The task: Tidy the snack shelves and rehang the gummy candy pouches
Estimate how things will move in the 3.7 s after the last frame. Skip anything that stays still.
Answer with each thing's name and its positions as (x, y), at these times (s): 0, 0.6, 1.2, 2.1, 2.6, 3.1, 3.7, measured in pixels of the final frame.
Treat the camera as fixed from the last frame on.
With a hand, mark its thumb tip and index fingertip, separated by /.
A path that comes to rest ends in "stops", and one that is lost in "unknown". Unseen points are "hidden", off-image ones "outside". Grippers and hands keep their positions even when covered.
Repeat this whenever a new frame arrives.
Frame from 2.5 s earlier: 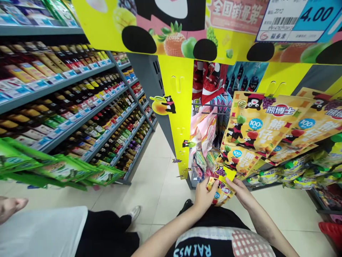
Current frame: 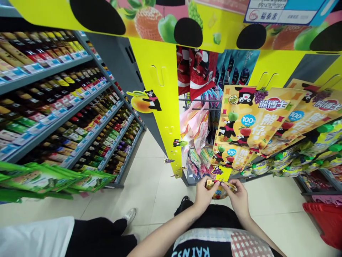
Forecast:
yellow gummy candy pouch: (220, 190) (221, 188) (223, 187) (217, 182) (216, 175) (220, 178) (221, 175)
left hand: (218, 183)/(213, 184) (221, 182)/(216, 184) (220, 178)/(220, 176) (219, 180)/(218, 176) (215, 171)/(211, 168) (216, 173)/(213, 169) (202, 193)/(201, 186)
right hand: (223, 186)/(227, 186) (227, 182)/(224, 183) (229, 178)/(228, 180) (222, 181)/(222, 179) (232, 187)/(231, 176) unknown

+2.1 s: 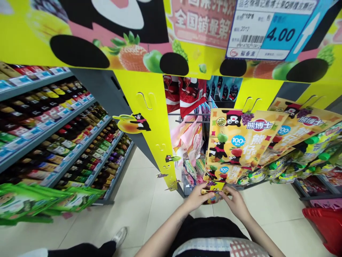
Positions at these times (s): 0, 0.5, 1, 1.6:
yellow gummy candy pouch: (213, 194) (212, 186) (216, 190) (217, 186)
left hand: (214, 192)/(214, 187) (210, 182)/(207, 178) (212, 184)/(209, 180) (198, 207)/(197, 199)
right hand: (219, 193)/(219, 191) (229, 198)/(227, 186) unknown

